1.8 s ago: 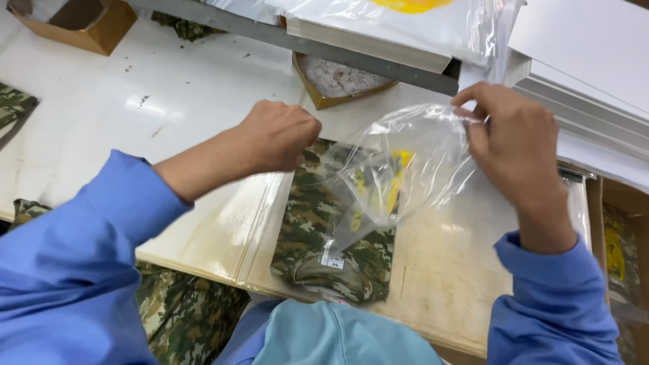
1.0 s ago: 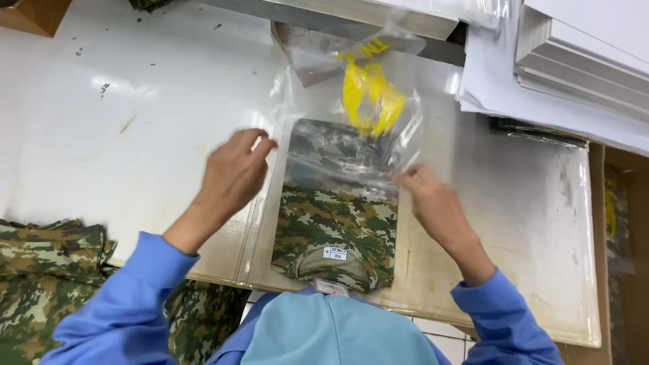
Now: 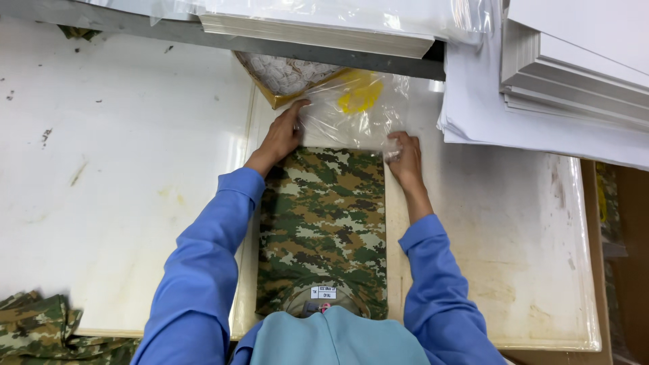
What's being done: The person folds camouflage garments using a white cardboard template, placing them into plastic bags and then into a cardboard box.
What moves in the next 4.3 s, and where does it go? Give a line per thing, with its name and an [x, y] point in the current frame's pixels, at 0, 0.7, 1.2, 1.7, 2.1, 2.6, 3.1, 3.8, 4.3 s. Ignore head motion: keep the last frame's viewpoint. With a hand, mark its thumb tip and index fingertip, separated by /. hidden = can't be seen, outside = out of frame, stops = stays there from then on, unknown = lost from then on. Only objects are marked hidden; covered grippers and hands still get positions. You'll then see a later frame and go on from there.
clear plastic bag with yellow emblem: [355, 109] [352, 129] [357, 135] [379, 134] [359, 142] [339, 159] [345, 191] [342, 257] [348, 225]
folded camouflage shirt with size label: [323, 231] [323, 231] [310, 233] [340, 242] [345, 238] [339, 247] [339, 247] [341, 254] [348, 215]
left hand: [297, 138]/[309, 107] [251, 177]/[231, 153] [264, 175]/[267, 168] [306, 170]/[306, 157] [294, 196]/[300, 194] [296, 195]/[283, 187] [294, 247]/[289, 227] [276, 361]/[282, 351] [291, 311]/[292, 289]
right hand: [390, 167]/[391, 143] [370, 195]/[365, 185] [291, 155]/[291, 155] [313, 168]/[312, 171] [375, 201]/[366, 187] [414, 207]/[422, 194] [399, 251]/[397, 242] [394, 354]/[395, 344] [416, 320]/[425, 304]

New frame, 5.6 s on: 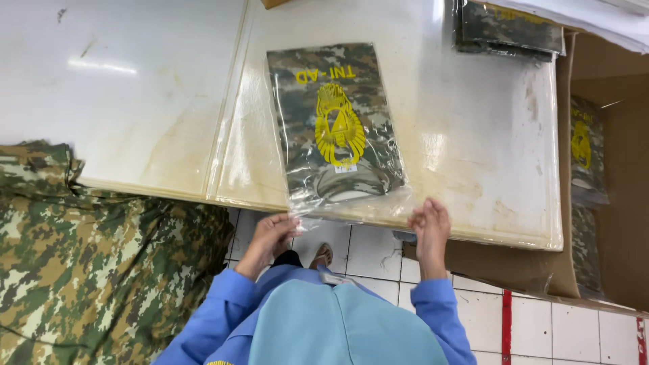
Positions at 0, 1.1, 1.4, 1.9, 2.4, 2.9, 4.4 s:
clear plastic bag with yellow emblem: [337, 132] outside outside hidden hidden hidden hidden
folded camouflage shirt with size label: [335, 124] outside outside hidden hidden hidden hidden
camouflage T-shirt: hidden hidden hidden hidden outside [18, 314] outside
left hand: [299, 224]/[297, 222] [426, 182]/[429, 177] [462, 173]/[462, 166] [446, 178]/[439, 168] [199, 194]/[188, 182] [97, 197]/[96, 198] [38, 259]/[33, 253]
right hand: [423, 209]/[420, 204] outside outside [548, 191]/[546, 194] unknown

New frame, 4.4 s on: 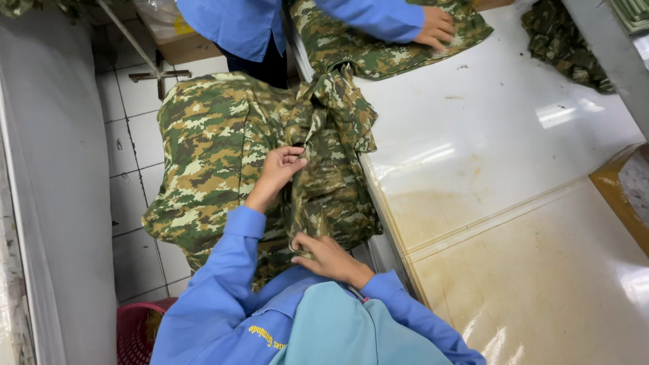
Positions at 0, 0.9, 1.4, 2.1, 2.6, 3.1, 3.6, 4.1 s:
camouflage T-shirt: [274, 177] [323, 174] [346, 219] outside [589, 348] [547, 293] [559, 320] [570, 307]
left hand: [305, 168]/[302, 157] [287, 154]/[299, 152] [334, 199]/[342, 180] [593, 247]/[601, 214] [481, 241]/[484, 214] [530, 204]/[530, 187] [566, 209]/[577, 202] [629, 183]/[628, 171]
right hand: [297, 263]/[299, 255] [503, 235]/[504, 224] [363, 324]/[366, 304] outside outside outside outside outside

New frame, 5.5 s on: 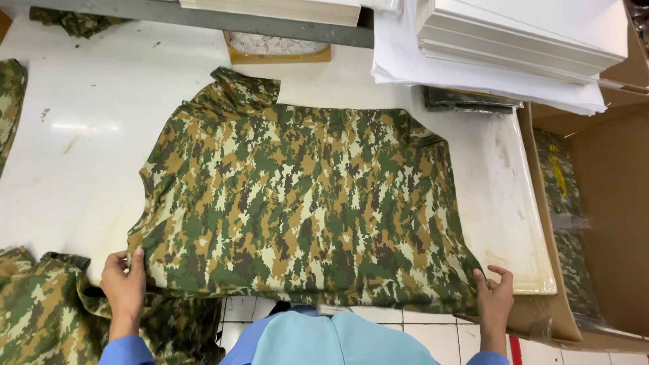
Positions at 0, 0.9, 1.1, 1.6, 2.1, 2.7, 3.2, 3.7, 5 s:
camouflage T-shirt: [304, 203] [306, 192] [300, 183] stops
white cardboard template sheet: hidden hidden outside outside outside outside outside hidden [223, 201]
left hand: [139, 255]/[134, 263] [267, 139]/[266, 130] [271, 118]/[273, 110] [230, 9]/outside [340, 198]/[356, 190] [347, 271]/[354, 240] [349, 274]/[355, 243] [279, 197]/[315, 186] [137, 266]/[129, 257]
right hand: [479, 276]/[489, 275] [425, 137]/[432, 120] [419, 119]/[426, 106] [403, 137]/[403, 129] [445, 40]/[442, 27] outside outside unknown

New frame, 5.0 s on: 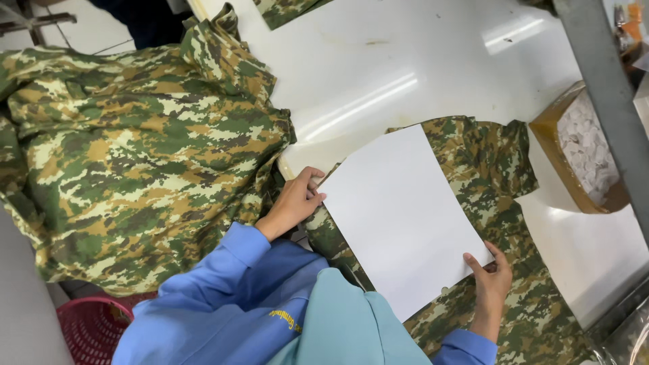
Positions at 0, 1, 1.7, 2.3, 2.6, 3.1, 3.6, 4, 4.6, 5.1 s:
camouflage T-shirt: [472, 253] [472, 253] [467, 290] [487, 291] [489, 296] [500, 305] [483, 290] [485, 289] [501, 289] [477, 283]
white cardboard template sheet: [404, 218] [410, 229] [416, 228] [432, 216] stops
left hand: [323, 202]/[322, 183] [321, 208]/[312, 190] [327, 273]/[318, 239] [437, 210]/[435, 214] [381, 206]/[364, 173] [428, 257]/[450, 246] [439, 288]/[445, 284] [442, 282]/[447, 281] [489, 253]/[511, 243] [542, 169]/[531, 149]
right hand: [468, 261]/[487, 253] [475, 269]/[501, 259] [430, 305]/[434, 275] [448, 304]/[454, 286] [448, 297]/[465, 283] [440, 306]/[459, 288] outside outside outside [586, 346]/[585, 343]

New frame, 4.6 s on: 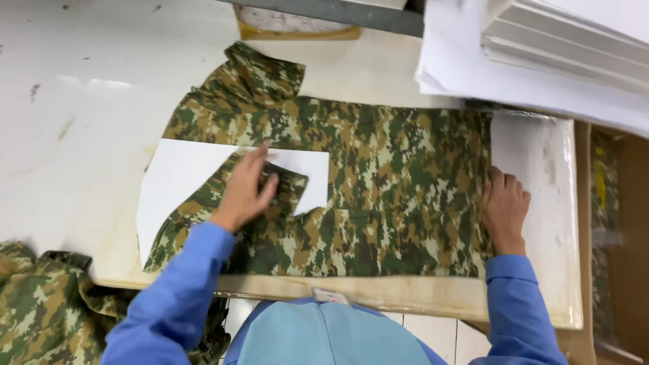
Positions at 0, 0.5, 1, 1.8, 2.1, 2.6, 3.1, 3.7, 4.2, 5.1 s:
camouflage T-shirt: [330, 188] [327, 195] [325, 220] [334, 226] [342, 234] [342, 234] [369, 239] [351, 234] [348, 234] [352, 224]
left hand: [276, 183]/[278, 159] [263, 78]/[247, 72] [240, 279]/[240, 268] [306, 215]/[307, 213] [360, 206]/[368, 183] [368, 218]/[378, 191] [308, 283]/[321, 270] [231, 240]/[219, 228] [230, 217]/[232, 222] [234, 223]/[233, 222]
right hand: [489, 190]/[495, 177] [457, 139]/[455, 138] [474, 225]/[472, 221] [490, 234]/[480, 233] [418, 202]/[424, 179] [480, 217]/[492, 203] [498, 223]/[511, 202] [254, 238]/[254, 227] [236, 237]/[232, 223] [301, 66]/[283, 56]

